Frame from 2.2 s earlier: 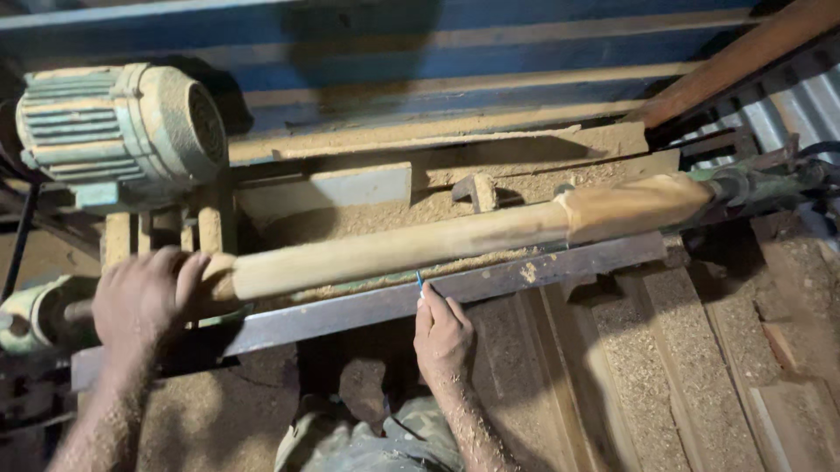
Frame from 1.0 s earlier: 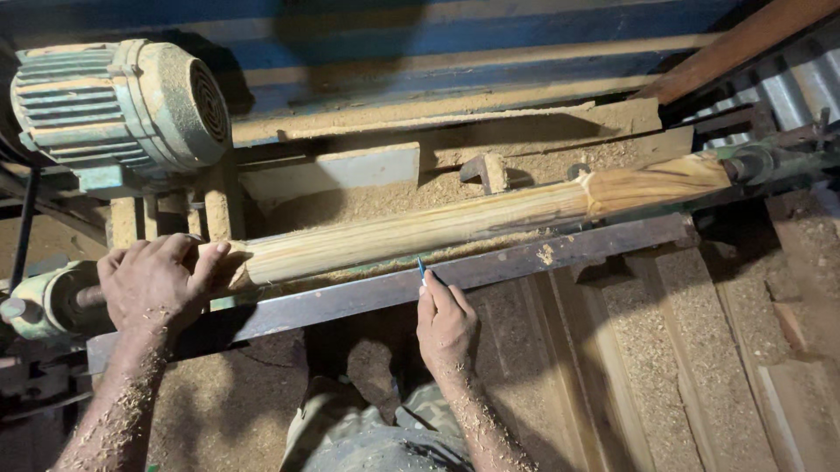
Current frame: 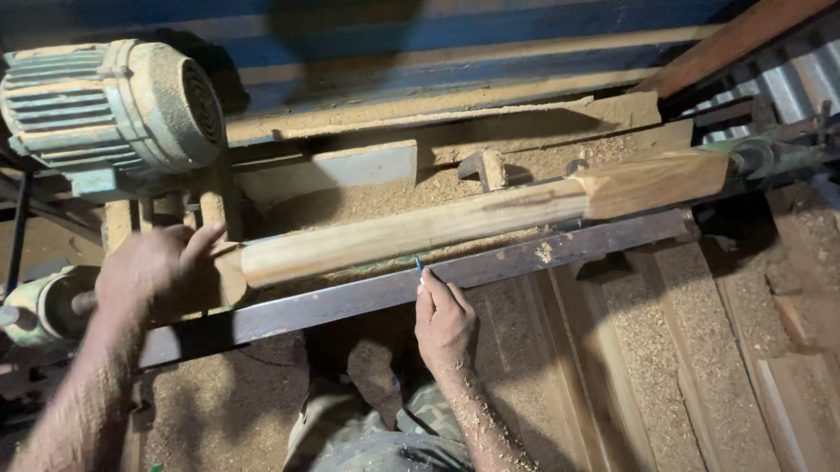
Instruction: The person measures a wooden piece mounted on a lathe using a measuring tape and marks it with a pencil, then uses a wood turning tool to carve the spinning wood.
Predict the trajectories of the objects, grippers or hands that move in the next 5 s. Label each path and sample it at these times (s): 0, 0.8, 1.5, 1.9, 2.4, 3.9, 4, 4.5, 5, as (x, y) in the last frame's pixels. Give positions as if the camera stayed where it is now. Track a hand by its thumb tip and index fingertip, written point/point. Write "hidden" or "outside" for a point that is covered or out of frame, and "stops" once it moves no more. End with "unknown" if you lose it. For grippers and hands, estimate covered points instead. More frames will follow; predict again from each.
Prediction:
long wooden workpiece: (417, 232) (406, 235) (406, 232) (403, 232) (403, 237) (394, 233) (395, 233) (383, 229) (376, 233)
white pen with blue cap: (420, 270) (436, 272) (438, 267) (440, 265) (440, 269) (534, 247) stops
left hand: (213, 241)/(189, 259) (204, 253)/(175, 273) (203, 255)/(169, 258) (220, 244)/(200, 255) (221, 239)/(200, 247) (394, 220)/(360, 214) (397, 218)/(362, 209) (391, 205)/(359, 233) (381, 213)/(351, 229)
right hand: (423, 286)/(427, 271) (439, 288)/(442, 272) (441, 281)/(444, 266) (443, 279)/(446, 263) (444, 285)/(447, 269) (539, 259)/(539, 242) stops

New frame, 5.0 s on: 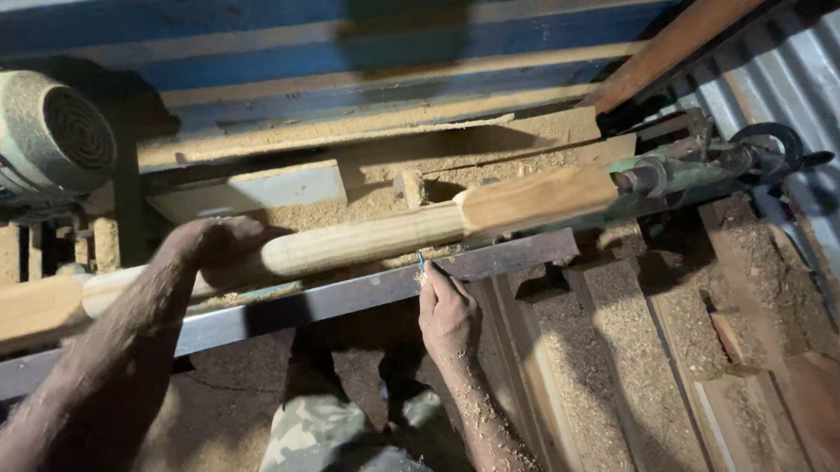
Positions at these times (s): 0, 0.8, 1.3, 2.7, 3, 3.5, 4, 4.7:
white pen with blue cap: (423, 265) (434, 265) (438, 265) (437, 267) (443, 264) (447, 261) stops
left hand: (284, 236)/(258, 252) (286, 239)/(252, 241) (264, 231)/(264, 241) (271, 242)/(240, 266) (280, 238)/(242, 266) (274, 241)/(235, 262) (284, 243)/(251, 264) (284, 231)/(260, 251)
right hand: (428, 280)/(430, 263) (441, 276)/(442, 261) (442, 278)/(444, 262) (441, 279)/(443, 263) (448, 277)/(449, 261) (453, 277)/(455, 262) stops

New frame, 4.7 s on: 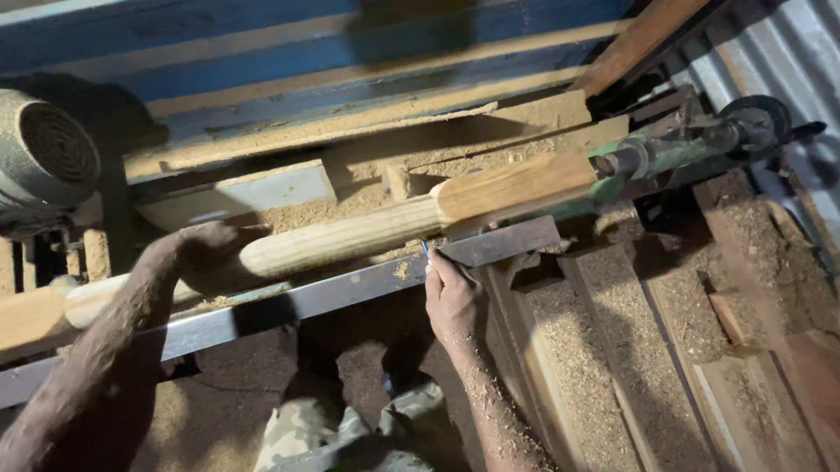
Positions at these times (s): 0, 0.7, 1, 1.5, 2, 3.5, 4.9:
long wooden workpiece: (265, 257) (285, 248) (258, 259) (227, 270) (227, 267) (259, 254) (267, 259)
white pen with blue cap: (427, 253) (173, 345) (146, 348) (149, 342) (144, 335) (133, 338) (129, 339)
left hand: (261, 233)/(241, 254) (50, 268)/(65, 273) (54, 278)/(52, 294) (49, 289)/(33, 307) (56, 303)/(24, 302) (74, 275)/(52, 296) (83, 272)/(58, 303)
right hand: (431, 265)/(433, 251) (177, 361)/(182, 338) (145, 366)/(155, 341) (148, 361)/(158, 337) (144, 352)/(155, 328) (134, 354)/(142, 330) (129, 355)/(137, 331)

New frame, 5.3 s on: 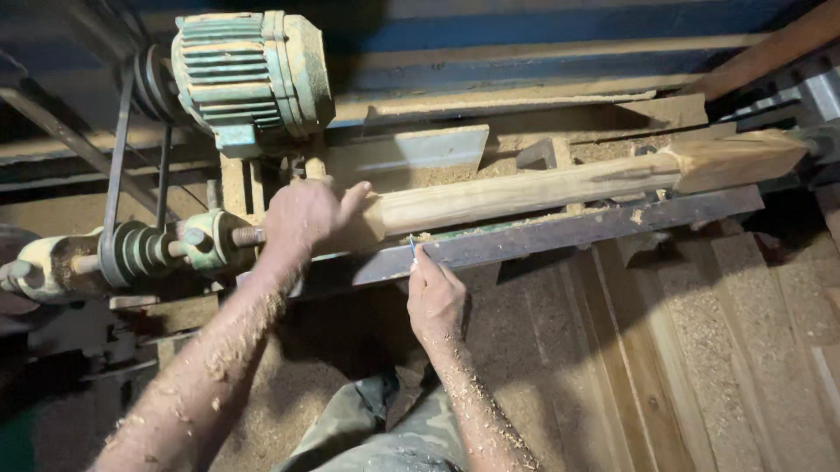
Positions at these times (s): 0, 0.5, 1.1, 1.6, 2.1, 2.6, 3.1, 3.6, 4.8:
long wooden workpiece: (530, 193) (535, 192) (538, 193) (541, 197) (489, 197) hidden hidden hidden (575, 177)
white pen with blue cap: (413, 252) (412, 251) (413, 252) (416, 254) (403, 277) outside outside outside outside
wood turning chisel with dark handle: hidden hidden hidden hidden outside outside outside outside (366, 357)
left hand: (367, 191)/(328, 216) (375, 203)/(334, 208) (371, 197)/(346, 209) (341, 202)/(332, 200) (306, 186)/(303, 182) outside outside outside (47, 418)/outside
right hand: (416, 262)/(419, 245) (414, 265)/(418, 245) (415, 266)/(418, 248) (418, 268)/(420, 249) (401, 303)/(409, 273) outside outside outside (363, 376)/(362, 365)

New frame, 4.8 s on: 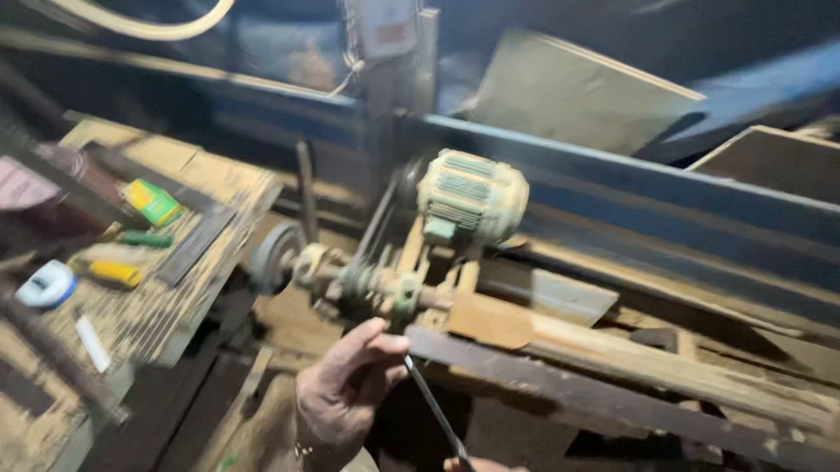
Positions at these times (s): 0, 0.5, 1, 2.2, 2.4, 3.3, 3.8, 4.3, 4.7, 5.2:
wood turning chisel with dark handle: (457, 448) outside outside outside outside outside outside outside outside outside
left hand: (395, 371)/(380, 322) (486, 64)/(488, 46) (516, 149)/(511, 140) (768, 466)/outside (762, 463)/outside stops
right hand: (454, 462)/(452, 454) outside outside outside outside outside outside outside outside outside

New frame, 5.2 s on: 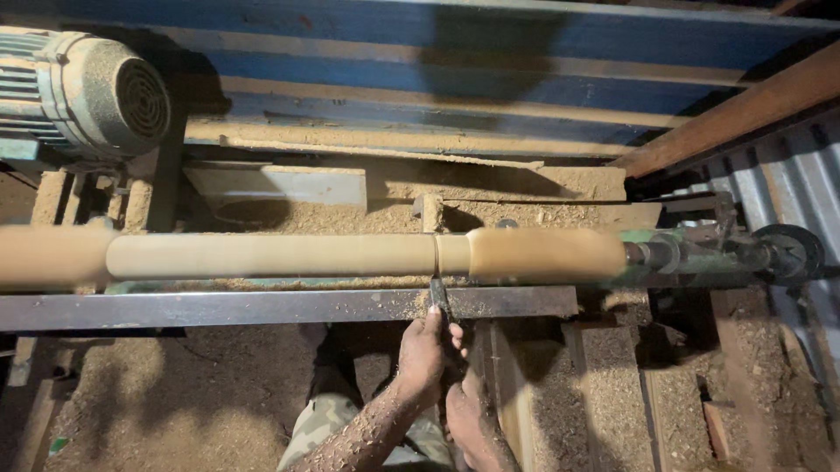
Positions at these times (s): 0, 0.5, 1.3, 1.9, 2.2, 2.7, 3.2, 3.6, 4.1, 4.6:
right hand: (450, 377)/(448, 348) (453, 373)/(452, 344) (452, 362)/(443, 348) (451, 371)/(448, 345) (449, 367)/(445, 346) (451, 374)/(446, 351) (451, 371)/(444, 355) (455, 379)/(448, 360) (454, 390)/(453, 375) (451, 373)/(443, 356)

